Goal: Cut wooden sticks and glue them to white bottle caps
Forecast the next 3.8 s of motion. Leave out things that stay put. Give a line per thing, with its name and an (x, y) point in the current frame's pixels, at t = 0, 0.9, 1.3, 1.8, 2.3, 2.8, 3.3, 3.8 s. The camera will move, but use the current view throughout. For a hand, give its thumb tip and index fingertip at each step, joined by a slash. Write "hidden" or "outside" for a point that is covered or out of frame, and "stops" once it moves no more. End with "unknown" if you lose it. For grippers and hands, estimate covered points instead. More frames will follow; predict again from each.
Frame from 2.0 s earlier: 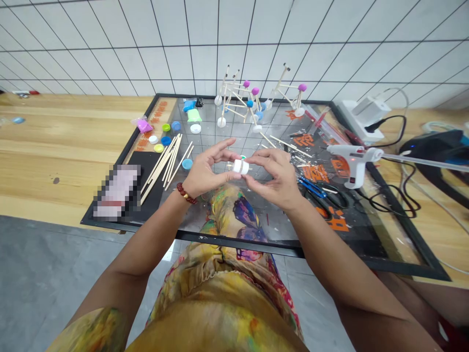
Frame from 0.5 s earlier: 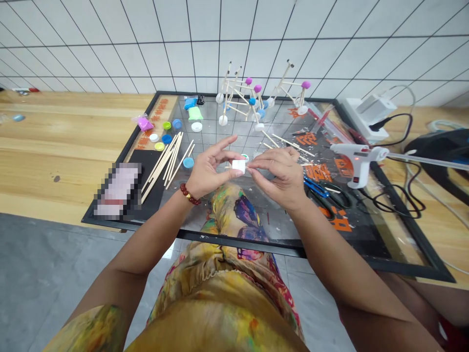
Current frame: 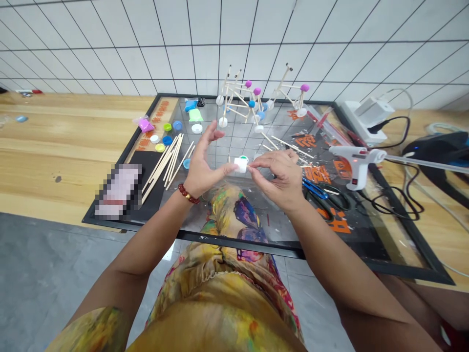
pair of white bottle caps on a wooden stick: (240, 165) (250, 155) (241, 164) (240, 165) (238, 168) (236, 166) (236, 172) (238, 170)
left hand: (235, 161)/(217, 122) (244, 175)/(231, 133) (244, 176)/(234, 135) (244, 176)/(237, 138) (243, 178)/(240, 138) (240, 172)/(233, 131) (243, 176)/(232, 129) (244, 178)/(228, 127)
right hand: (250, 166)/(248, 170) (257, 153)/(256, 162) (248, 159)/(249, 170) (247, 160)/(247, 171) (244, 163)/(246, 174) (243, 165)/(243, 166) (246, 169)/(244, 172) (239, 177)/(239, 168)

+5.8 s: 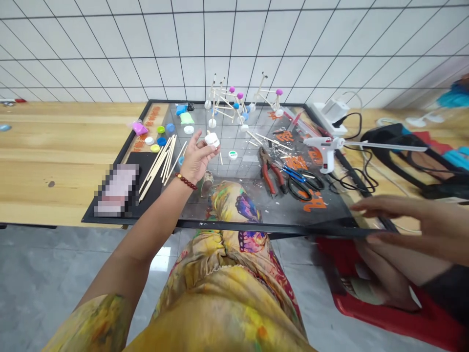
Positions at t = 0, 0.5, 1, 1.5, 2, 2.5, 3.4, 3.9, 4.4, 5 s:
pair of white bottle caps on a wooden stick: (212, 141) (223, 150) (237, 156) (234, 154) (228, 150) (231, 153) (228, 150) (224, 148) (223, 147) (232, 154)
left hand: (214, 146)/(204, 129) (222, 154)/(217, 135) (238, 171)/(223, 128) (233, 161)/(222, 132) (230, 156)/(218, 131) (231, 158)/(222, 134) (228, 154)/(217, 132) (225, 150)/(212, 133) (222, 150)/(210, 132) (230, 162)/(219, 130)
right hand: (366, 239)/(348, 212) (228, 167)/(230, 144) (242, 163)/(237, 155) (239, 161)/(242, 147) (241, 158)/(244, 160) (250, 151)/(258, 168) (245, 156)/(241, 160) (271, 168)/(269, 169) unknown

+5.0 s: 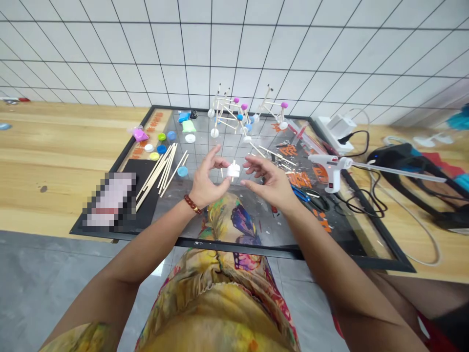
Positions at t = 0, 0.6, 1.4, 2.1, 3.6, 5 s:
pair of white bottle caps on a wooden stick: (234, 170) (238, 179) (237, 176) (238, 174) (241, 177) (227, 168)
white hot glue gun: (331, 164) (331, 164) (331, 164) (331, 164) (331, 164) (364, 151)
left hand: (231, 177)/(221, 145) (236, 186)/(235, 154) (238, 178)/(234, 163) (239, 181)/(230, 159) (240, 184)/(234, 160) (230, 179)/(225, 155)
right hand: (239, 182)/(243, 159) (242, 187)/(240, 174) (241, 185)/(243, 166) (239, 186)/(244, 167) (243, 185)/(242, 175) (348, 156)/(346, 161)

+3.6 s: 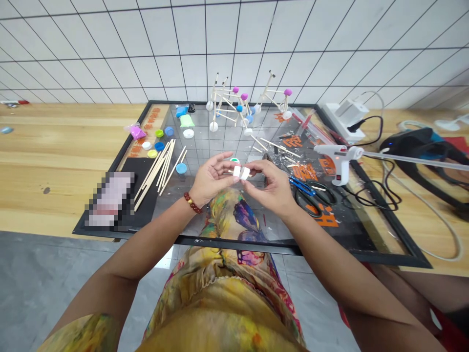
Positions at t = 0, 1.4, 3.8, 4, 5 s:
pair of white bottle caps on a wooden stick: (241, 172) (226, 163) (234, 164) (236, 165) (237, 167)
white hot glue gun: (339, 155) (377, 138) (276, 180) stops
left hand: (240, 180)/(233, 155) (230, 174)/(223, 149) (236, 174)/(220, 142) stops
right hand: (243, 180)/(241, 170) (358, 145)/(355, 150) (271, 190)/(269, 192) (271, 191)/(269, 192) unknown

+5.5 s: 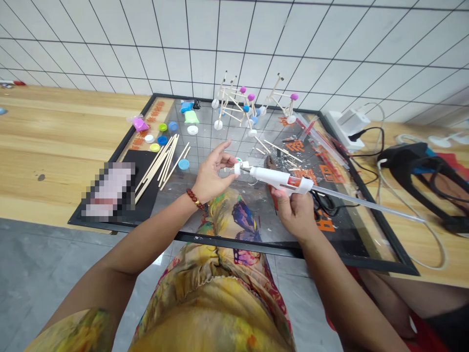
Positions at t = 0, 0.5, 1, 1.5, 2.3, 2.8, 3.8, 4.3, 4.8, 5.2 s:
pair of white bottle caps on a wooden stick: (241, 167) (242, 169) (239, 164) (240, 161) (239, 162) (235, 158) (233, 154) (239, 160) stops
white hot glue gun: (282, 180) (283, 179) (295, 176) (284, 181) (282, 181) (296, 176) (286, 179) (279, 182) stops
left hand: (240, 176)/(232, 141) (240, 177)/(235, 142) (240, 173)/(228, 141) (237, 169)/(226, 146) (234, 166)/(228, 148) (232, 164)/(223, 152) (228, 156)/(228, 154) (234, 165)/(234, 158) (236, 169)/(230, 160) (236, 169)/(230, 159)
right hand: (274, 190)/(271, 191) (275, 190)/(271, 187) (284, 186)/(277, 191) (276, 190)/(272, 192) (274, 190)/(272, 191) (284, 184)/(279, 185) (278, 187)/(273, 188) (272, 191)/(268, 188) stops

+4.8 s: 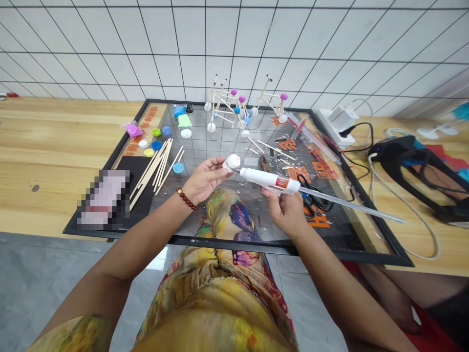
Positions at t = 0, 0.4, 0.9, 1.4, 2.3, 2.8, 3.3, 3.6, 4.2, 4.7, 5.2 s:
white hot glue gun: (270, 181) (271, 181) (274, 180) (275, 180) (275, 178) (285, 175) (278, 180) stops
left hand: (229, 170)/(223, 162) (229, 171)/(223, 161) (227, 167)/(223, 161) (225, 164)/(225, 161) (224, 165)/(228, 163) (236, 176)/(219, 158) (236, 178)/(222, 158) (237, 177)/(220, 157) (238, 177)/(219, 157) (237, 178)/(220, 158) (236, 174)/(218, 156)
right hand: (263, 191)/(262, 188) (264, 191)/(263, 185) (265, 190)/(263, 187) (266, 189)/(263, 186) (267, 188)/(265, 182) (274, 184)/(269, 184) (268, 189)/(266, 187) stops

